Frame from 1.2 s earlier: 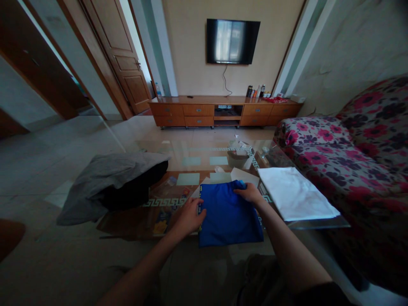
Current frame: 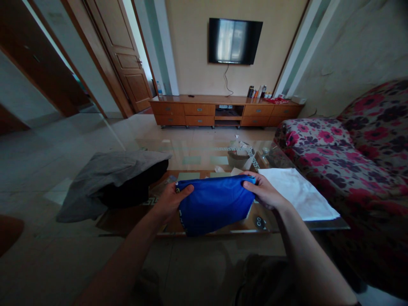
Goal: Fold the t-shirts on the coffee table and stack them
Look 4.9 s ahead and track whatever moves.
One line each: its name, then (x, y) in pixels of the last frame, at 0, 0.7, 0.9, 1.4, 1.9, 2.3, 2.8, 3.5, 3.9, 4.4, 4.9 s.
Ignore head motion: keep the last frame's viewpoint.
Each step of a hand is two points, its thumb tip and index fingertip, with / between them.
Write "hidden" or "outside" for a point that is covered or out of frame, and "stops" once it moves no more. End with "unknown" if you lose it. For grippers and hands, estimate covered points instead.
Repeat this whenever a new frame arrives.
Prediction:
blue t-shirt: (215, 204) (208, 203) (210, 196) (210, 166) (214, 213) (212, 205) (212, 204) (214, 205) (214, 203) (215, 203) (211, 200)
left hand: (194, 187)/(194, 186) (177, 174)/(178, 184) (177, 175)/(179, 185) (184, 162)/(187, 165) (194, 175)/(193, 180) (194, 175)/(192, 179) (199, 185)/(201, 182) (204, 199)/(207, 189) (202, 199)/(204, 191) (203, 201)/(205, 190) (207, 206)/(206, 189)
right hand: (243, 183)/(239, 178) (240, 183)/(233, 180) (242, 181)/(235, 179) (241, 162)/(238, 157) (230, 177)/(228, 178) (223, 177)/(223, 175) (234, 180)/(236, 180) (229, 183)/(230, 179) (230, 180)/(228, 177) (230, 179)/(232, 172) (217, 194)/(221, 181)

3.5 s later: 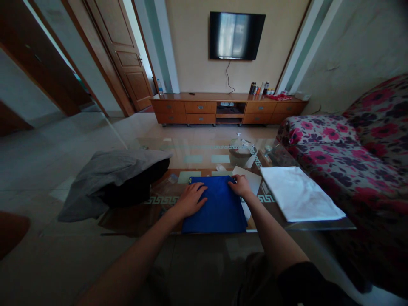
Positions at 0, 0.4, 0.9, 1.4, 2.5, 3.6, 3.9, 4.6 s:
left hand: (206, 199)/(209, 189) (203, 199)/(206, 190) (205, 201)/(206, 189) (208, 205)/(207, 188) (210, 226)/(214, 219) (212, 227)/(214, 229) (214, 231)/(215, 231) (215, 235)/(218, 233)
right hand: (230, 182)/(232, 178) (232, 179)/(230, 176) (231, 178)/(234, 170) (219, 194)/(222, 180) unknown

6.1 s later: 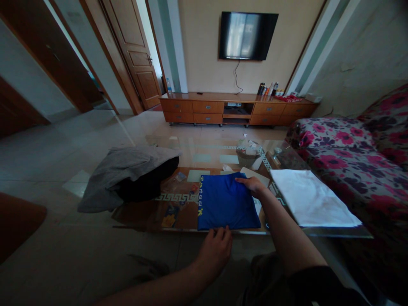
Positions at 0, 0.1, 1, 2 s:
blue t-shirt: (227, 201) (227, 201) hidden (293, 185)
left hand: (229, 246)/(231, 232) (229, 246)/(231, 232) (229, 249)/(230, 233) (237, 271)/(238, 252)

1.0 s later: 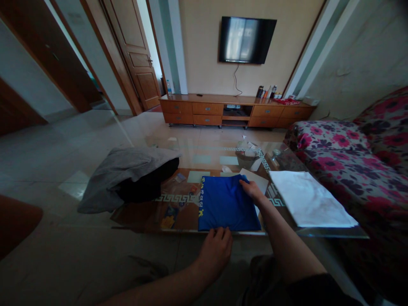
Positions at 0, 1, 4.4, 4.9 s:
left hand: (230, 249)/(231, 233) (238, 271)/(238, 252) (237, 274)/(235, 266) (238, 270)/(234, 266)

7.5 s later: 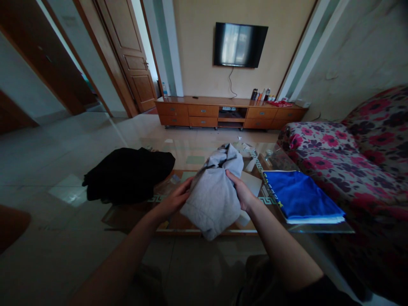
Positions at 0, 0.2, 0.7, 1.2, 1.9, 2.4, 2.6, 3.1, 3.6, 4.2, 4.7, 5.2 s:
gray t-shirt: (214, 192) (215, 189) (212, 182) (211, 183) (209, 187) (204, 189) (205, 173) (222, 180) (220, 178) (221, 170) (219, 181) (214, 193)
left hand: (194, 194)/(196, 181) (199, 201)/(199, 186) (194, 180)/(193, 176) (190, 184)/(188, 178) (195, 183)/(195, 184) (183, 177)/(190, 177) (165, 167)/(176, 165) (192, 182)/(200, 168) (199, 186)/(198, 180) (201, 188)/(202, 183) (199, 197)/(198, 193) (193, 187)/(190, 184)
right hand: (227, 172)/(218, 176) (232, 169)/(220, 179) (233, 171)/(223, 175) (233, 175)/(237, 172) (225, 182)/(238, 166) (233, 178)/(236, 163) (254, 171)/(255, 158) (211, 186)/(208, 189) (218, 172)/(215, 176) (239, 153)/(234, 152) (228, 174)/(232, 166) (231, 190)/(227, 176)

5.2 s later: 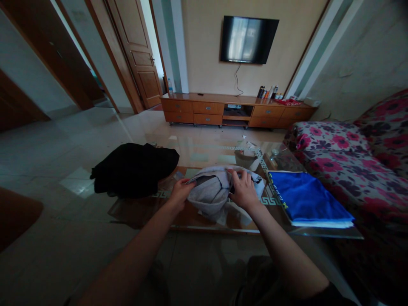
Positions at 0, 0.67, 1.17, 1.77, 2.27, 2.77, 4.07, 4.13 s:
gray t-shirt: (217, 191) (195, 211) (216, 238) (202, 223) (211, 218) (213, 208) (216, 198) (216, 198)
left hand: (197, 184)/(194, 181) (168, 181)/(173, 176) (109, 186)/(127, 175) (11, 155)/(35, 157) outside unknown
right hand: (235, 189)/(231, 175) (254, 172)/(255, 172) (312, 223)/(319, 217) outside/(392, 147) unknown

